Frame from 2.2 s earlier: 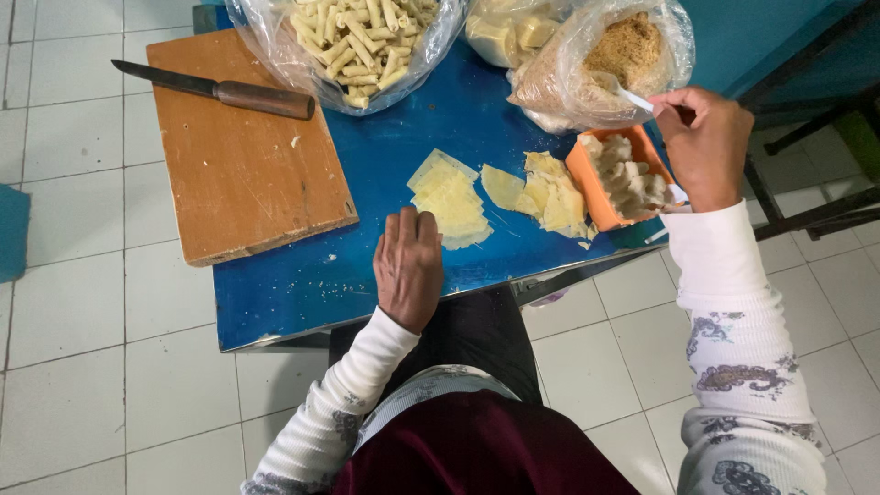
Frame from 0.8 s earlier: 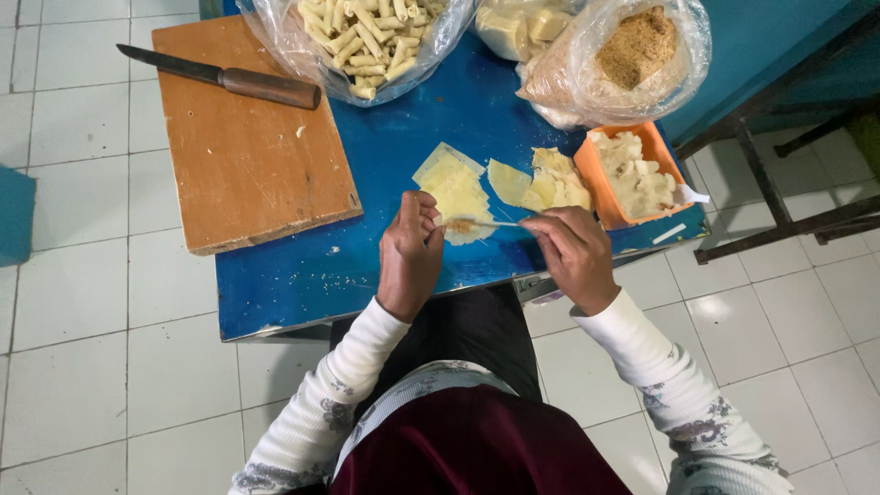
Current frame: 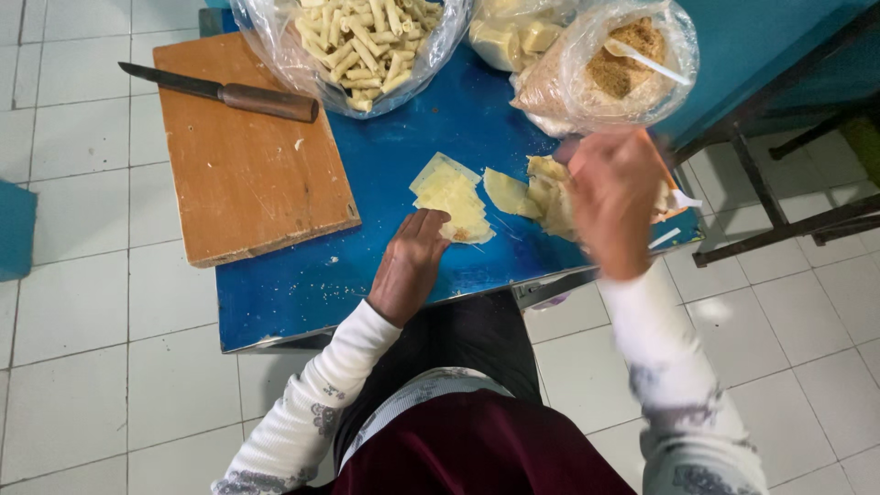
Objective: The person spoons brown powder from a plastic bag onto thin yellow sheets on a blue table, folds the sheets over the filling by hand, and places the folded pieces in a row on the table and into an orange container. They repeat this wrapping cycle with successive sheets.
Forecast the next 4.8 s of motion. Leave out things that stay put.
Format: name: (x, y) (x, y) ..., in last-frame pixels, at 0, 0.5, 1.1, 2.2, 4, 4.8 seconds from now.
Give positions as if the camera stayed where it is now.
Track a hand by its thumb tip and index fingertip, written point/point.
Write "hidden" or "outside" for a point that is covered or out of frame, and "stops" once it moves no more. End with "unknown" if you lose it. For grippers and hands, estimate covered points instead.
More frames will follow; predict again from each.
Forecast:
left hand: (445, 244)/(446, 219) (444, 241)/(449, 222) (447, 222)/(449, 221) (454, 217)/(447, 215) (458, 262)/(454, 228) (429, 228)/(419, 221)
right hand: (568, 174)/(577, 176) (476, 255)/(482, 223) (473, 221)/(476, 214) (464, 225)/(467, 214) outside (663, 88)/(661, 78)

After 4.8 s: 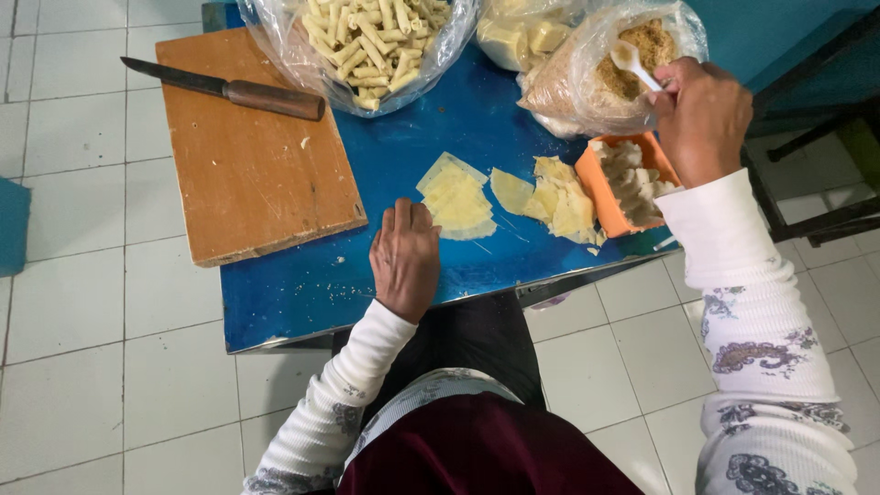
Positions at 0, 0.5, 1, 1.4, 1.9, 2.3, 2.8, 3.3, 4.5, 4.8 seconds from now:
white plastic spoon: (639, 71) (654, 89) (641, 93) (654, 88) (492, 206) (483, 218) (497, 203) (649, 57) (651, 74) (651, 74)
left hand: (433, 227)/(423, 220) (432, 229)/(423, 219) (433, 223)/(427, 225) (433, 220)/(430, 223) (437, 224)/(429, 209) (438, 226)/(433, 202) (441, 223)/(441, 197) (447, 235)/(450, 207) stops
right hand: (668, 89)/(667, 79) (680, 103)/(674, 97) (674, 108)/(668, 100) (682, 104)/(679, 92) (531, 210)/(522, 203) (517, 223)/(509, 214) (543, 208)/(535, 201) (654, 92)/(654, 70) (486, 236)/(480, 216) (484, 230)/(480, 218)

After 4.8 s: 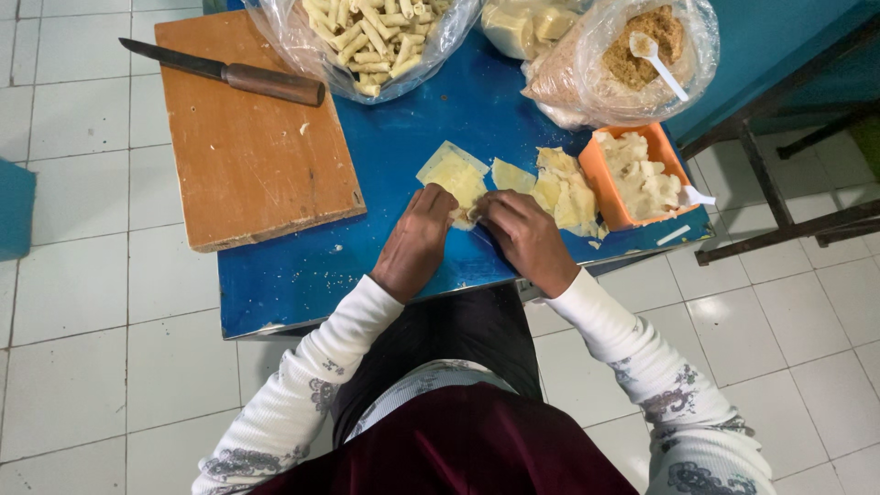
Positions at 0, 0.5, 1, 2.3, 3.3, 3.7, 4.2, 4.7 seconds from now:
white plastic spoon: (659, 65) (659, 65) (659, 65) (659, 65) (658, 64) (658, 64) (642, 80) (655, 73)
left hand: (450, 222)/(454, 204) (449, 198)/(450, 200) (459, 212)/(452, 207) (449, 225)/(451, 198) (454, 245)/(457, 214) (439, 258)/(424, 210) (438, 212)/(416, 202) (428, 203)/(423, 199)
right hand: (485, 222)/(481, 210) (478, 201)/(476, 192) (469, 216)/(471, 203) (484, 202)/(463, 179) unknown

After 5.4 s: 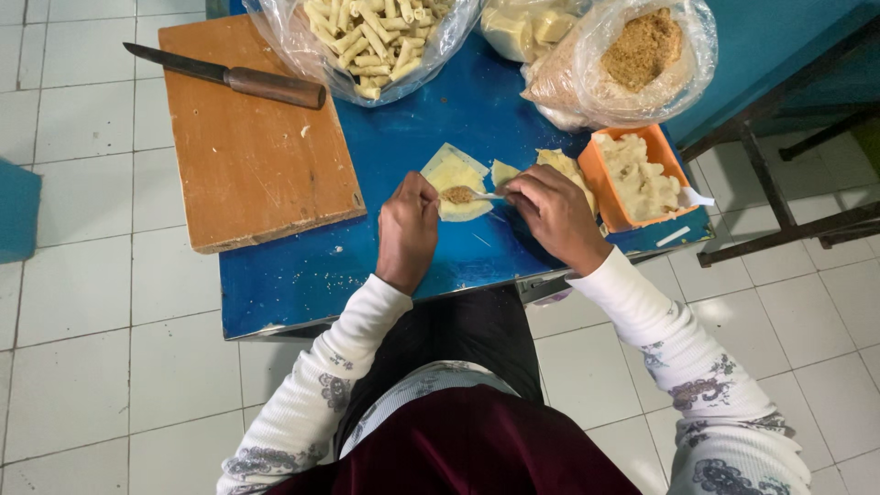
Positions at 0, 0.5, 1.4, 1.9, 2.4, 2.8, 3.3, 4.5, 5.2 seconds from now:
white plastic spoon: (480, 197) (478, 200) (638, 81) stops
thin yellow wrapper sheet: (459, 194) (461, 193) (463, 192) (463, 195) (460, 202) (460, 198) (457, 204) (454, 185) (456, 148)
left hand: (432, 200)/(428, 199) (436, 196)/(429, 188) (454, 217)/(442, 194) (455, 225)/(450, 192) (459, 227)/(455, 195) (451, 191)/(449, 192) (455, 207)/(449, 199) (451, 195)/(443, 177) (441, 222)/(449, 196)
right hand: (510, 200)/(505, 191) (519, 206)/(508, 197) (560, 138)/(558, 136) (489, 205)/(494, 199) (478, 211)/(476, 199) (471, 194)/(475, 187) (465, 205)/(468, 193) (477, 203)/(462, 175) (452, 137)/(438, 102)

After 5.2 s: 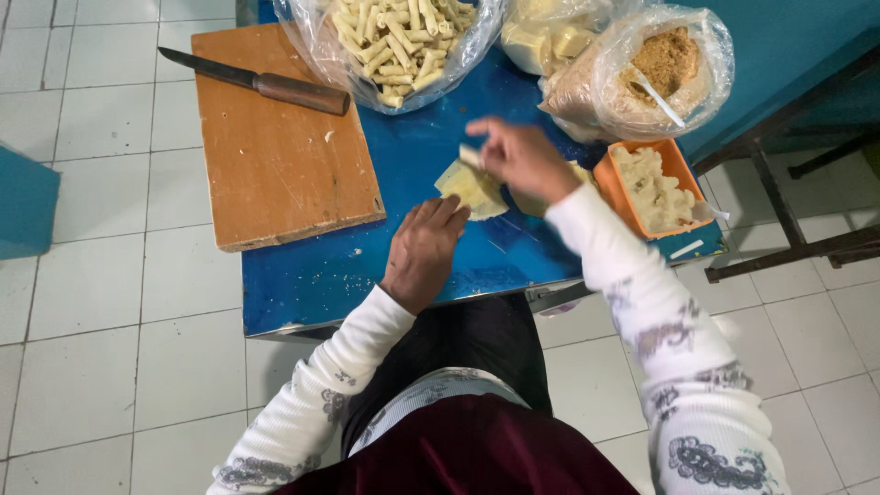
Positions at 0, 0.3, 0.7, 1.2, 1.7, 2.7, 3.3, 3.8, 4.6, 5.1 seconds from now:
white plastic spoon: (656, 98) (656, 98) (656, 98) (658, 81) (676, 94) (472, 242) (621, 141) (651, 99) stops
thin yellow wrapper sheet: hidden (473, 190) (473, 190) (497, 185) (454, 228) (456, 232) (455, 235) stops
left hand: (454, 229)/(463, 204) (453, 197)/(431, 178) (443, 187)/(436, 173) (478, 161)/(476, 154) (437, 232)/(422, 215) (423, 245)/(416, 205) (422, 250)/(415, 199) (421, 238)/(418, 202) (435, 236)/(436, 193) (447, 256)/(447, 237)

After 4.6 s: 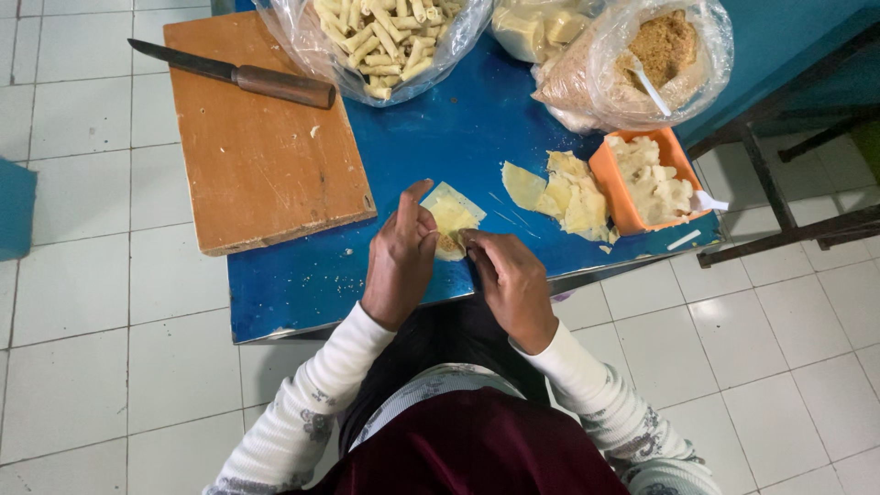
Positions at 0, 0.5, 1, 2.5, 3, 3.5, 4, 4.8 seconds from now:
white plastic spoon: (649, 88) (649, 88) (649, 88) (649, 88) (649, 88) (649, 88) (657, 77) (532, 185)
thin yellow wrapper sheet: (450, 235) (453, 234) (447, 236) (444, 207) (453, 164) hidden hidden hidden
thin yellow wrapper sheet: hidden hidden hidden (448, 220) (448, 220) (494, 211) (469, 235) (462, 237)
left hand: (429, 232)/(428, 187) (442, 251)/(441, 232) (444, 231)/(442, 228) (430, 223)/(415, 198) (429, 210)/(421, 204) (479, 208)/(476, 179) (444, 240)/(444, 197) (439, 255)/(427, 214)
right hand: (471, 251)/(468, 235) (467, 239)/(472, 235) (459, 239)/(456, 227) (474, 220)/(454, 188) (450, 147)/(438, 111) (661, 43)/(660, 35) (682, 95)/(676, 86) (574, 202)/(563, 198)

